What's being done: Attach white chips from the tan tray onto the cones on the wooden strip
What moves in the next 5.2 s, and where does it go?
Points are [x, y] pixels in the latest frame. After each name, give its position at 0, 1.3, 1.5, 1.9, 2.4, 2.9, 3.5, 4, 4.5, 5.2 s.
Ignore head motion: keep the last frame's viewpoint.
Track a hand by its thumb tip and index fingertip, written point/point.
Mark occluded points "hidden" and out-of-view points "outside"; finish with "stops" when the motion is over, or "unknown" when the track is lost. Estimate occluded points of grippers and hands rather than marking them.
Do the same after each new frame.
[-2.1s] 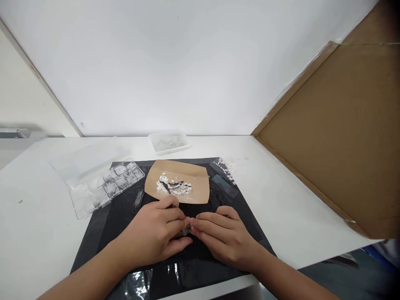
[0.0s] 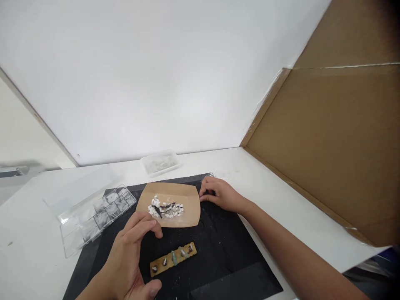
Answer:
black nail file: [129, 229] [129, 229] [129, 229] [129, 229] [129, 227] [125, 216] [174, 183] [169, 192] [167, 196] [164, 200]
clear artificial nail tip: [200, 197] [199, 202] [196, 199] [199, 199] [201, 195] [200, 198] [198, 200] [185, 184] [180, 190] [172, 199]
left hand: [157, 279]/[156, 222] [158, 221]/[159, 216] [121, 216]/[118, 217] [120, 226]/[119, 220] [130, 227]/[127, 229] [114, 232]/[110, 235] [155, 188]/[154, 195] [156, 205]/[166, 199] unknown
right hand: [199, 197]/[201, 198] [201, 192]/[205, 192] [199, 195]/[198, 190] [200, 196]/[202, 199] [202, 194]/[204, 198] [200, 197]/[203, 202] [198, 197]/[202, 202] [188, 183]/[192, 186] [181, 189]/[184, 194] [174, 197]/[177, 202]

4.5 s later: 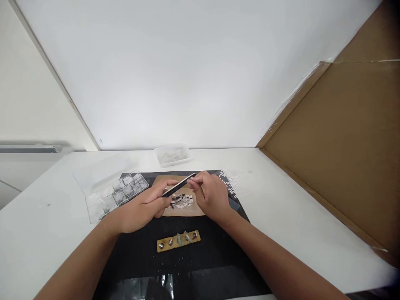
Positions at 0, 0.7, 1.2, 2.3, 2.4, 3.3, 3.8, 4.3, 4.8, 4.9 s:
black nail file: [178, 183] [175, 186] [175, 186] [181, 183] [181, 183] [181, 181] [182, 180] [182, 182] [167, 173] [158, 167]
clear artificial nail tip: [190, 180] [182, 187] [183, 186] [189, 180] [186, 183] [184, 182] [182, 185] [182, 186] [189, 179] [190, 178]
right hand: [191, 180]/[193, 185] [184, 186]/[186, 191] [183, 187]/[187, 191] [190, 179]/[192, 185] [188, 180]/[192, 187] [188, 179]/[191, 188] [187, 180]/[190, 189] [187, 180]/[192, 190] [190, 178]/[193, 184] [190, 178]/[193, 183]

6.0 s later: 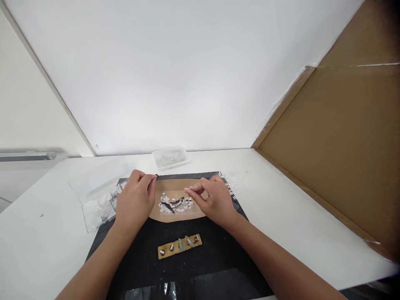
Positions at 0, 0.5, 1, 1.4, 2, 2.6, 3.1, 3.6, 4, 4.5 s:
black nail file: [155, 177] [136, 216] stops
clear artificial nail tip: [186, 189] [184, 191] [188, 199] [191, 202] [193, 204] [202, 237] [198, 237] stops
left hand: [154, 181]/[155, 180] [182, 190]/[184, 191] [189, 195]/[185, 193] [191, 198]/[184, 196] [185, 191]/[182, 194] [175, 196]/[182, 197] [175, 203]/[188, 176] [181, 204]/[190, 185] [181, 204]/[191, 188] [180, 204]/[191, 189]
right hand: [186, 189]/[195, 194] [187, 191]/[196, 196] [186, 200]/[198, 206] [186, 204]/[197, 197] [187, 212]/[197, 203] [200, 254]/[204, 233] [195, 254]/[202, 233] [194, 255]/[206, 234] [194, 253]/[204, 234] [194, 244]/[205, 234]

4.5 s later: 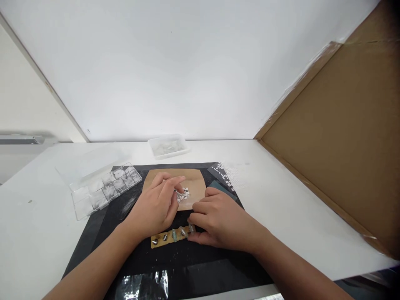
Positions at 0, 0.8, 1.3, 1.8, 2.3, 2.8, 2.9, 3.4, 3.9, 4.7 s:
left hand: [175, 194]/[187, 179] [174, 195]/[186, 179] [180, 194]/[185, 187] [174, 188]/[182, 164] [177, 190]/[174, 159] [177, 192]/[171, 158] [177, 192]/[170, 159] [175, 192]/[169, 158] [175, 193]/[169, 157] [175, 193]/[165, 157]
right hand: [188, 234]/[200, 225] [189, 241]/[196, 222] [217, 218]/[203, 216] [205, 238]/[197, 229] [200, 237]/[193, 232] [195, 232]/[200, 237] [195, 232]/[201, 237] [196, 232]/[198, 235] [201, 234]/[193, 233] [200, 234]/[192, 234]

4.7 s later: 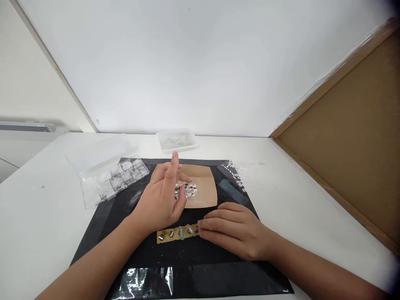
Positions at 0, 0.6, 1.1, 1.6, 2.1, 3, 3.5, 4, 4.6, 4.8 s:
left hand: [183, 190]/[176, 151] [183, 190]/[179, 153] [183, 189]/[179, 152] [190, 190]/[196, 182] [172, 179]/[189, 156] [173, 180]/[151, 143] [173, 178]/[148, 142] [178, 179]/[179, 156] [161, 174]/[168, 148] [164, 176]/[172, 156]
right hand: [210, 235]/[201, 234] [207, 234]/[202, 232] [206, 234]/[202, 232] [228, 217]/[217, 211] [234, 186]/[228, 169] [249, 168]/[250, 179] [242, 172]/[237, 169] [253, 163]/[247, 166] [252, 165]/[249, 155] [252, 164]/[242, 166]

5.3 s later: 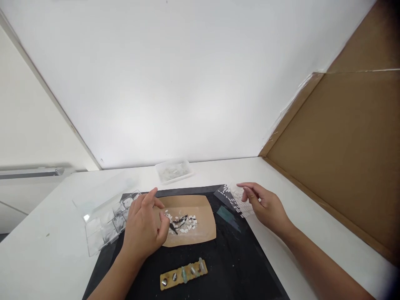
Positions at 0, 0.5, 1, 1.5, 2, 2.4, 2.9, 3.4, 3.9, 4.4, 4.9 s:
clear sheet of white adhesive tabs: [239, 200] [239, 200] [239, 200] [239, 200] [239, 200] [239, 200] [239, 200] [237, 198] [240, 199] [249, 199] [235, 210]
left hand: [161, 212]/[158, 189] [154, 204]/[153, 202] [153, 201]/[152, 193] [140, 201]/[148, 181] [155, 202]/[159, 196] [141, 205]/[140, 179] [142, 205]/[133, 178] [153, 199]/[147, 189] [151, 205]/[146, 201] [155, 210]/[148, 206] [179, 226]/[183, 218]
right hand: [245, 188]/[237, 185] [243, 190]/[235, 187] [236, 195]/[234, 193] [247, 189]/[234, 188] [239, 192]/[235, 186] [244, 190]/[246, 174] [246, 196]/[240, 185] [235, 205]/[235, 187] [236, 207]/[235, 191] [241, 200]/[241, 192] [225, 215]/[225, 193]

